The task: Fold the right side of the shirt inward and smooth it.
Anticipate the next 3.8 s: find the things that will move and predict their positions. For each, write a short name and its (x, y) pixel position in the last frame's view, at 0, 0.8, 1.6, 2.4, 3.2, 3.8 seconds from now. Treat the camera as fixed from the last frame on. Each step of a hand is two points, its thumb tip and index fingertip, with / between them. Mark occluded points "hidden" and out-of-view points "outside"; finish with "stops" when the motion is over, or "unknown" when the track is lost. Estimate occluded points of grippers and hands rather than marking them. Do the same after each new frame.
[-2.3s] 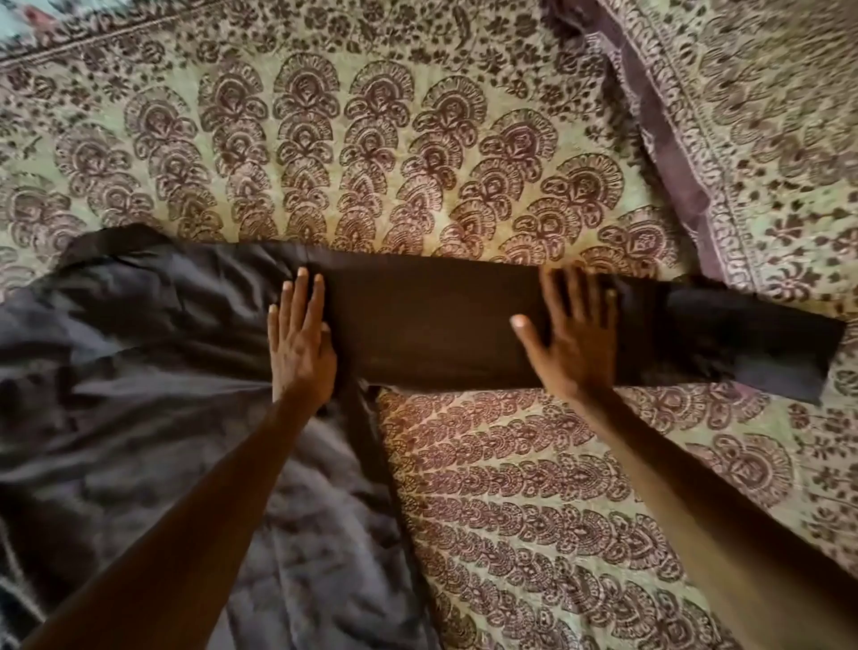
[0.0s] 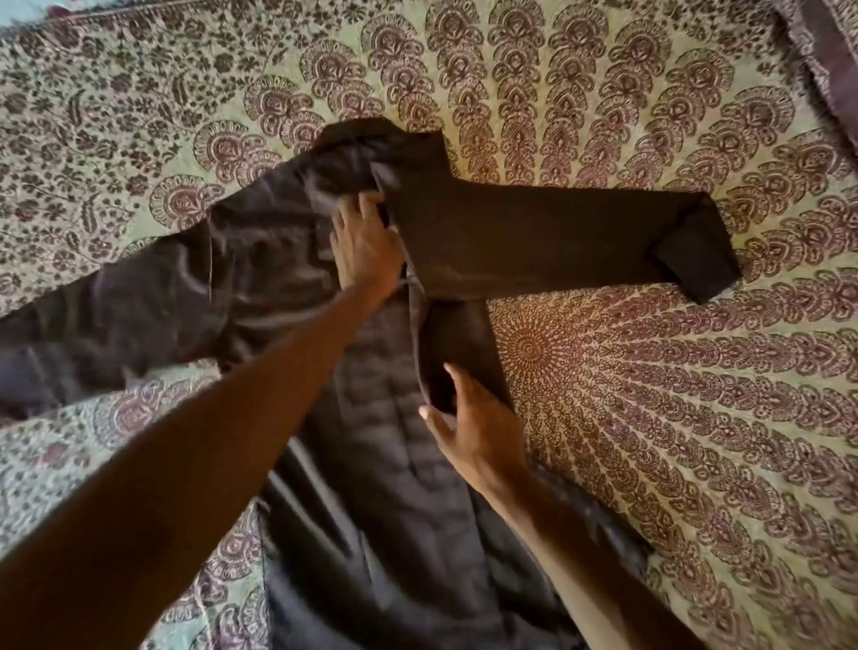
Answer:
dark brown button-up shirt: (369, 369) (379, 427) (386, 434) (384, 430) (380, 404) (392, 368)
left hand: (392, 234)/(376, 211) (472, 517)/(480, 514) outside/(497, 625) outside (493, 323)/(499, 311) (464, 306)/(467, 262)
right hand: (423, 404)/(449, 361) outside/(501, 595) outside outside (608, 363)/(613, 343) (672, 269)/(721, 226)

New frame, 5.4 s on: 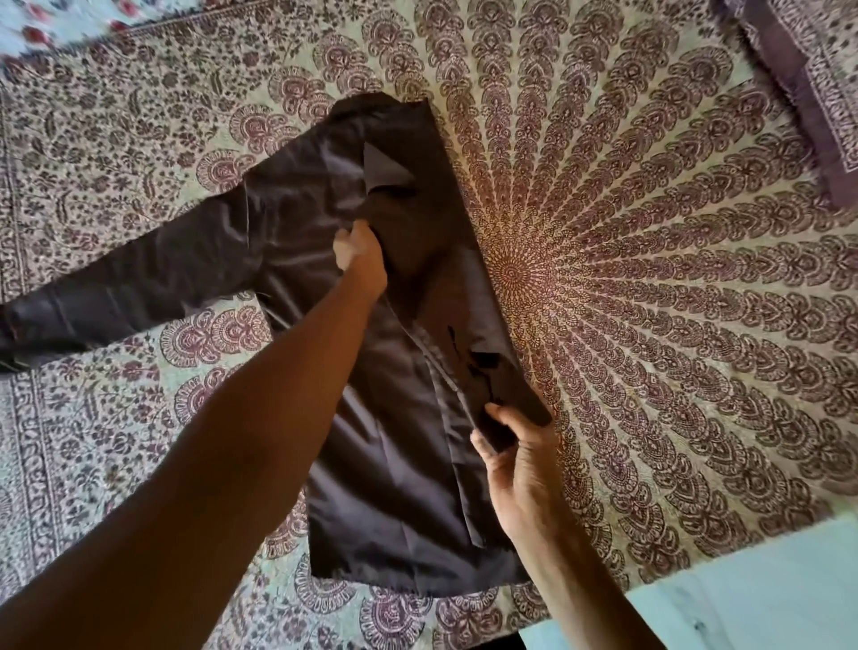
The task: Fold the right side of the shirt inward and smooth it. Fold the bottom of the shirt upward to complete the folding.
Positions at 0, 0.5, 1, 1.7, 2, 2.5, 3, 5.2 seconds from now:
dark brown button-up shirt: (395, 335) (392, 327) (392, 316) (398, 315) (406, 310) (393, 304) (382, 281) (409, 284)
right hand: (484, 409)/(503, 385) (478, 419)/(493, 426) (501, 460)/(514, 473) (531, 492)/(553, 486) (515, 413)/(534, 411) (439, 185)/(452, 152) (401, 158)/(420, 128) (389, 245)/(403, 240)

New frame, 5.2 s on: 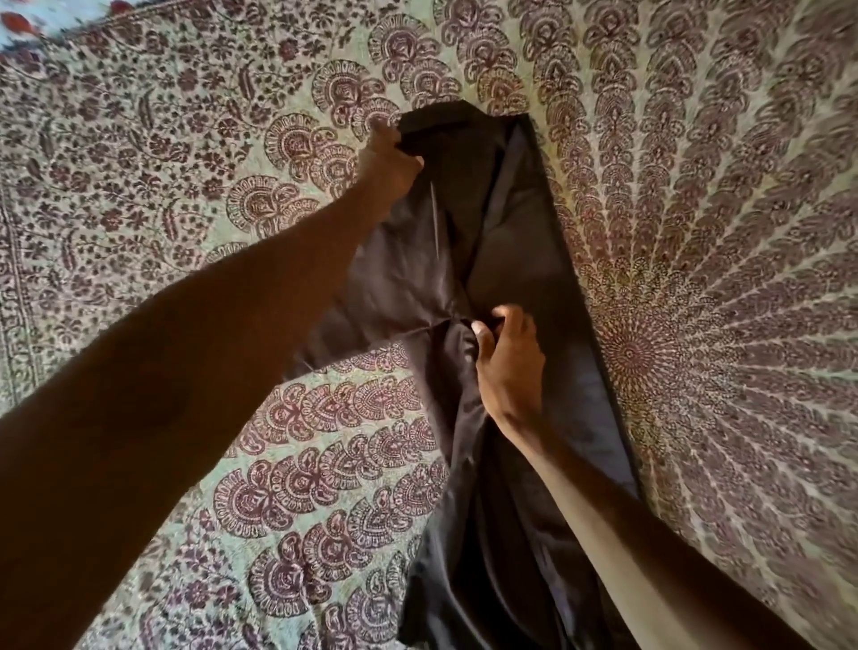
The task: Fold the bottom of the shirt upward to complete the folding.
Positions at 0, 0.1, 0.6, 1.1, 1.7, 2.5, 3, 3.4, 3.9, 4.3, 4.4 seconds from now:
dark brown button-up shirt: (496, 362) (496, 362) (513, 401) (517, 438) (519, 490) (527, 474) (511, 456) (494, 428) (494, 385) (496, 371) (500, 375)
left hand: (414, 162)/(392, 142) (400, 166)/(389, 141) (439, 475)/(440, 466) outside/(454, 617) outside outside (425, 499)/(433, 482) (379, 314)/(387, 294) (384, 189)/(389, 156) (357, 175)/(349, 158) (355, 179)/(344, 149)
right hand: (479, 324)/(496, 314) (470, 332)/(493, 319) (459, 496)/(477, 476) (506, 606)/(493, 587) (535, 614)/(535, 593) outside (500, 501)/(514, 481) (450, 357)/(455, 320) (451, 328)/(443, 302) (465, 313)/(459, 295) (469, 313)/(461, 294)

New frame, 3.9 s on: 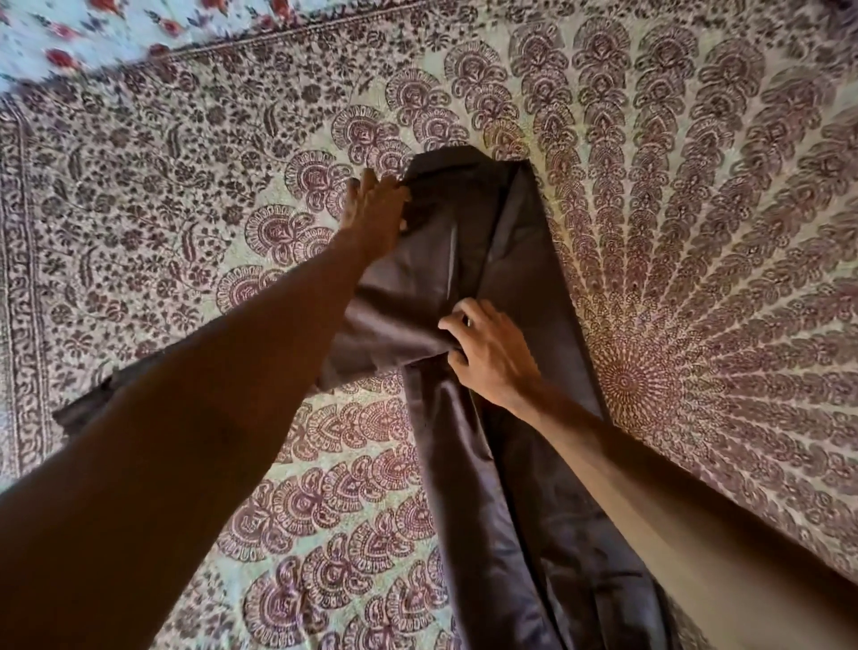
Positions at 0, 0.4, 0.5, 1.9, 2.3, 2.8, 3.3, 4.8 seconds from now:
dark brown button-up shirt: (496, 409) (498, 397) (503, 401) (512, 416) (506, 442) (523, 436) (514, 415) (499, 412)
left hand: (397, 222)/(403, 193) (371, 208)/(365, 192) (370, 212)/(361, 184) (310, 358)/(309, 373) (362, 528)/(372, 495) (490, 624)/(491, 600) outside (388, 267)/(373, 211)
right hand: (456, 353)/(449, 328) (470, 339)/(464, 322) (473, 339)/(466, 321) (353, 356)/(349, 369) (444, 330)/(477, 328) (486, 530)/(502, 529) outside (480, 308)/(484, 293)

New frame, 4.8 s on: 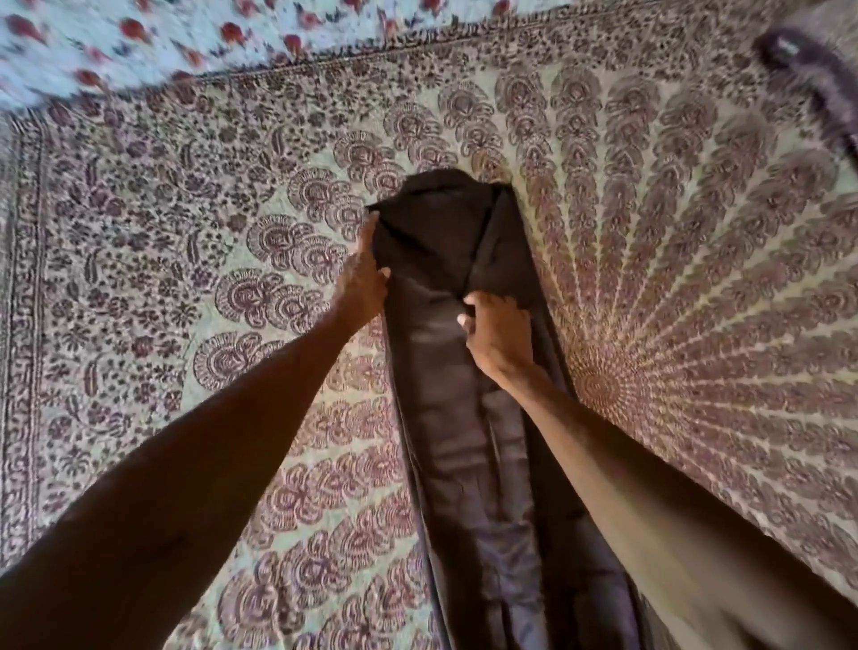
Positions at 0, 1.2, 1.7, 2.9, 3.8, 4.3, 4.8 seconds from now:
dark brown button-up shirt: (483, 422) (486, 417) (486, 417) (483, 427) (474, 347) stops
left hand: (380, 273)/(368, 221) (410, 273)/(411, 267) (437, 423)/(442, 398) outside (418, 424)/(418, 432) (407, 416)/(402, 428) (455, 501)/(438, 435)
right hand: (464, 313)/(469, 300) (434, 318)/(445, 286) (479, 451)/(490, 403) outside/(622, 636) (565, 400)/(560, 411) (572, 395)/(585, 417) (544, 461)/(525, 405)

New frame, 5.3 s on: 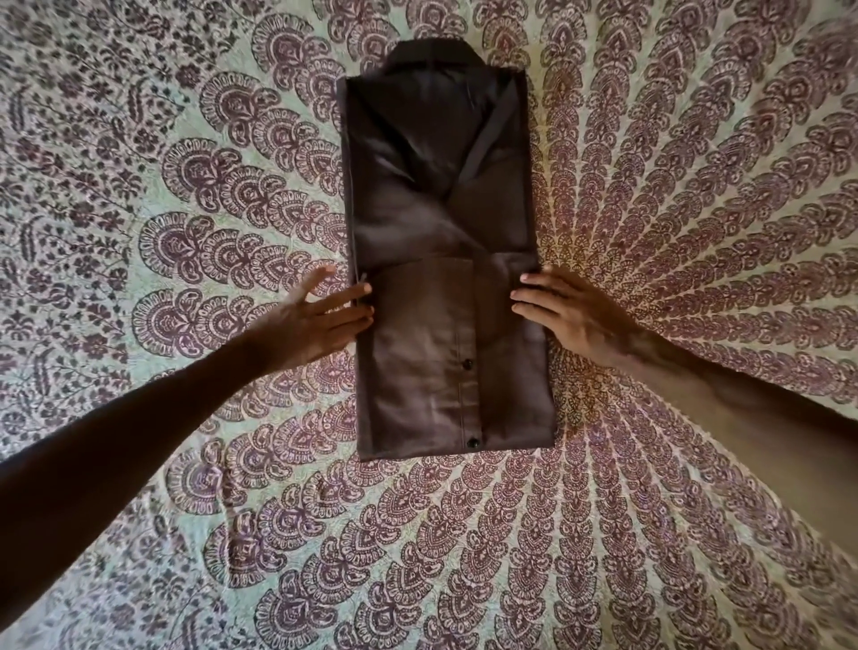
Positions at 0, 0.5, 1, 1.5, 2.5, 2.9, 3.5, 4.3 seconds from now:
dark brown button-up shirt: (446, 261) (437, 154) (434, 143) (438, 156) (451, 370) (455, 425) (464, 466) (369, 429)
left hand: (341, 333)/(366, 316) (338, 209)/(343, 205) (357, 180)/(346, 176) (360, 192)/(348, 208) (369, 337)/(364, 326) (374, 397)/(361, 378) (376, 424)/(395, 424) (294, 382)/(275, 354)
right hand: (550, 308)/(517, 301) (524, 178)/(525, 190) (523, 175)/(530, 198) (528, 194)/(532, 215) (514, 357)/(514, 351) (518, 412)/(528, 409) (403, 518)/(421, 480) (451, 411)/(477, 394)

